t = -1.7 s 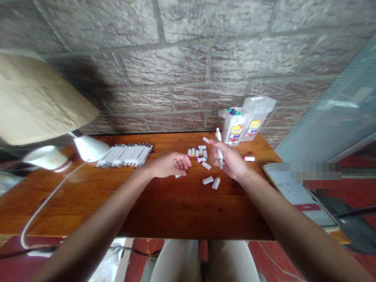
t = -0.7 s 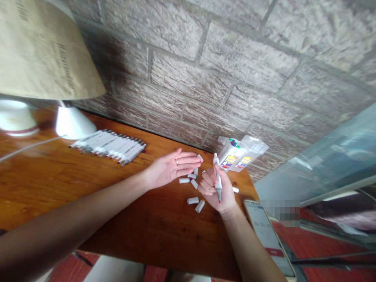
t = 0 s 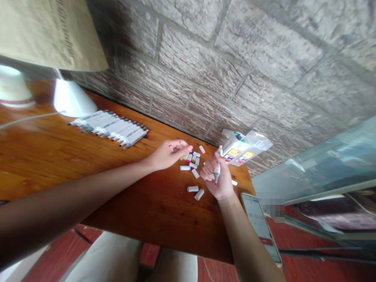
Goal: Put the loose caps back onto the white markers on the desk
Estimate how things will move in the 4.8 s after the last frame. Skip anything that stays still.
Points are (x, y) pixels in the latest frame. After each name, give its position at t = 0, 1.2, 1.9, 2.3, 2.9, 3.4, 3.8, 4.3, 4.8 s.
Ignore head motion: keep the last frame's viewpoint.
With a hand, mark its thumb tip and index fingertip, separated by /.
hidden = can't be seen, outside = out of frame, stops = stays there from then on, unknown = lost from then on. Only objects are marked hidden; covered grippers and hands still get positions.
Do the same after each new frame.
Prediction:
white marker with red tip: (218, 165) (179, 145) (178, 142) (177, 142) (177, 142) (178, 143) (186, 168) stops
small white marker cap: (184, 168) (184, 168) (192, 158) (192, 160) (191, 164) (190, 163) (193, 169) stops
left hand: (195, 148)/(189, 157) (184, 129)/(180, 142) (180, 127)/(178, 140) (181, 126)/(179, 140) (181, 124)/(180, 139) (182, 126)/(180, 140) (197, 156)/(191, 165) (195, 153)/(189, 164) (195, 153)/(189, 165)
right hand: (215, 154)/(217, 171) (193, 165)/(190, 163) (192, 163)/(191, 155) (189, 165)/(193, 161) (189, 166)/(192, 162) (187, 168)/(189, 164) (186, 169)/(184, 166) stops

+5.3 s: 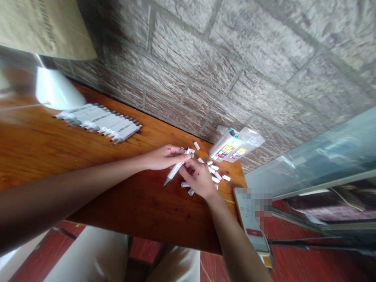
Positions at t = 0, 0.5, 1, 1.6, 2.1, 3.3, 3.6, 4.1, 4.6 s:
white marker with red tip: (177, 167) (176, 167) (176, 167) (174, 173) stops
left hand: (191, 159)/(190, 163) (190, 157)/(189, 163) (191, 158)/(189, 163) (191, 166)/(179, 170) (190, 164)/(182, 169) (190, 168)/(181, 171) stops

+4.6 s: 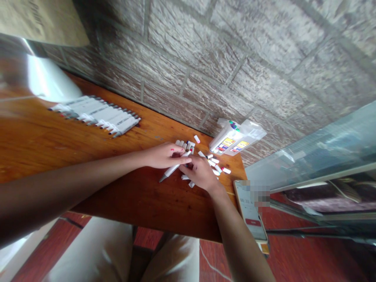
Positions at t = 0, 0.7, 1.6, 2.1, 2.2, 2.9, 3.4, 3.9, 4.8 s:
left hand: (191, 161)/(179, 163) (190, 162)/(179, 164) (190, 164)/(177, 165) (190, 166)/(178, 166) (189, 168)/(180, 166) (188, 168)/(180, 167) stops

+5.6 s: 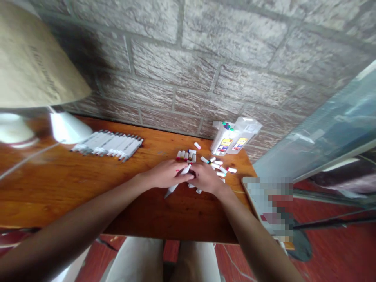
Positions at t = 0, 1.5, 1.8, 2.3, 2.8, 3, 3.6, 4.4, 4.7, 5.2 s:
white marker with red tip: (178, 180) (178, 179) (179, 174) (176, 166) (173, 170) (176, 168) (175, 172) (178, 173) (178, 172) (180, 168)
small white marker cap: hidden hidden hidden (194, 154) (194, 154) (196, 153) (197, 158) (200, 153) (201, 150) (197, 152)
left hand: (191, 177)/(188, 174) (192, 172)/(182, 174) (191, 167)/(187, 170) (187, 153)/(183, 161) (189, 153)/(179, 168) (189, 153)/(180, 166) (188, 156)/(188, 163) (190, 158)/(185, 167) (190, 156)/(183, 168) (187, 152)/(189, 164)
right hand: (188, 177)/(186, 177) (186, 175)/(186, 175) (185, 171)/(186, 172) (189, 159)/(189, 156) (191, 156)/(192, 152) (190, 157)/(192, 153) (194, 156)/(193, 153) (199, 153)/(196, 148) (196, 153)/(198, 149) (192, 155)/(198, 151)

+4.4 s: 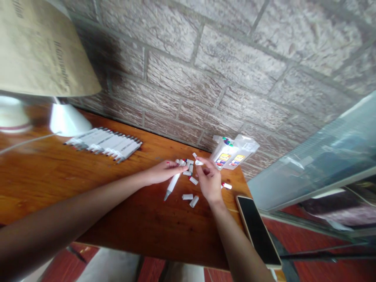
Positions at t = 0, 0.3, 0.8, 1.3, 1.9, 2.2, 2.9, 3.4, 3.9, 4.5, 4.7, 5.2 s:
white marker with red tip: (174, 181) (174, 180) (177, 176) (178, 173) (178, 176) (197, 168) (211, 161) (208, 161) (211, 170) (192, 178) (187, 183) (207, 168)
small white marker cap: (199, 163) (199, 160) (195, 161) (187, 166) hidden hidden (178, 163) (179, 166) (180, 169) (181, 172) (181, 173) (181, 177)
left hand: (188, 166)/(182, 175) (188, 164)/(179, 176) (187, 160)/(187, 173) (187, 158)/(191, 168) (188, 161)/(194, 166) (186, 159)/(188, 164) (184, 165)/(184, 163) (186, 171)/(183, 169) (187, 176)/(184, 172) (185, 185)/(186, 182) (181, 186)/(183, 185) (185, 182)/(181, 180)
right hand: (197, 163)/(195, 157) (194, 162)/(197, 158) (191, 163)/(196, 160) (184, 167)/(188, 169) (173, 180)/(173, 171) (191, 167)/(190, 164) (212, 155)/(211, 150) (203, 158)/(202, 166) (196, 162)/(195, 166) (177, 179)/(177, 181) (175, 184)/(172, 186) (193, 163)/(191, 167)

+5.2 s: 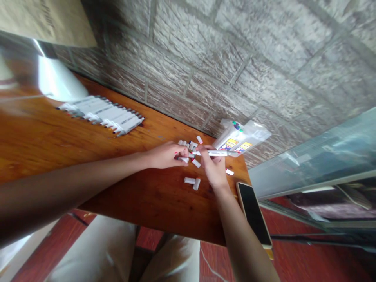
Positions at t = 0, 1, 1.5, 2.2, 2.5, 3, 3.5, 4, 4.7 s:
white marker with red tip: (214, 153) (216, 152) (215, 152) (213, 152) (212, 153) (208, 151) (208, 151) (208, 151) (200, 152)
small white marker cap: (184, 159) (185, 156) (186, 150) (186, 151) (186, 153) (184, 166) stops
left hand: (188, 165)/(184, 162) (191, 163)/(187, 161) (192, 157)/(189, 154) (193, 158)/(189, 156) (193, 160)/(189, 158) (188, 172)/(183, 170) stops
right hand: (199, 146)/(196, 150) (202, 144)/(199, 149) (200, 145)/(198, 150) (200, 146)/(197, 150) (200, 146)/(196, 150) (194, 147)/(192, 155) (193, 148)/(192, 155) (193, 149)/(191, 156) (185, 155)/(183, 158)

